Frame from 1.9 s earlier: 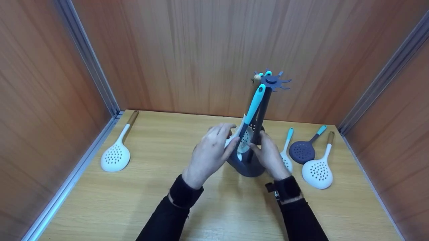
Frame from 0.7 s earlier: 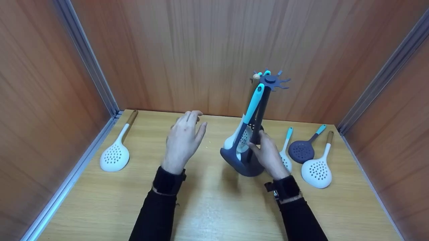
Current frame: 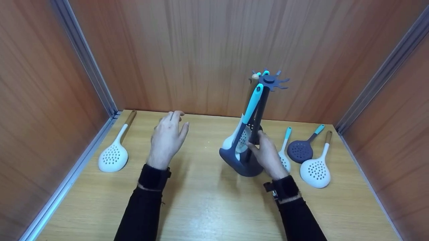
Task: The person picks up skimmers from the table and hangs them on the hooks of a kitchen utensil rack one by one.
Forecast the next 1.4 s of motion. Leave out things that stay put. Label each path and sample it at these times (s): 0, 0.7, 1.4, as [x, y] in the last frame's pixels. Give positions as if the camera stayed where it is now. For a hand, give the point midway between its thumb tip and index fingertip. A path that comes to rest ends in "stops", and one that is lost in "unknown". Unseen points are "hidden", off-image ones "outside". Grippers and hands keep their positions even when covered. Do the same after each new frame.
left hand: [183, 119] [172, 119] [155, 119]

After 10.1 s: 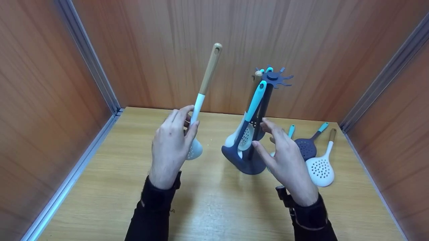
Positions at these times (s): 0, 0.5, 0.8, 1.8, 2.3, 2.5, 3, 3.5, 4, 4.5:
white skimmer with wooden handle: [198, 106] [210, 111] [218, 116] [245, 133] [252, 138] [254, 139] [259, 139] stops
left hand: [193, 116] [203, 121] [212, 125] [237, 143] [245, 147] [248, 148] [251, 149] [247, 145] [245, 143] [243, 142]
right hand: [255, 130] [252, 134] [250, 136] [248, 138] [252, 137] [254, 137] [258, 136] stops

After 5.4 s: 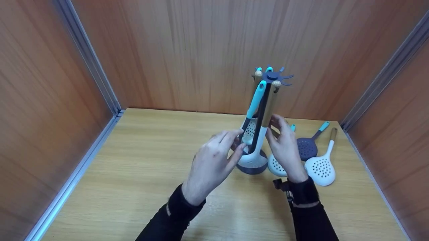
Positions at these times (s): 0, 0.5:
right hand: [265, 121] [253, 121]

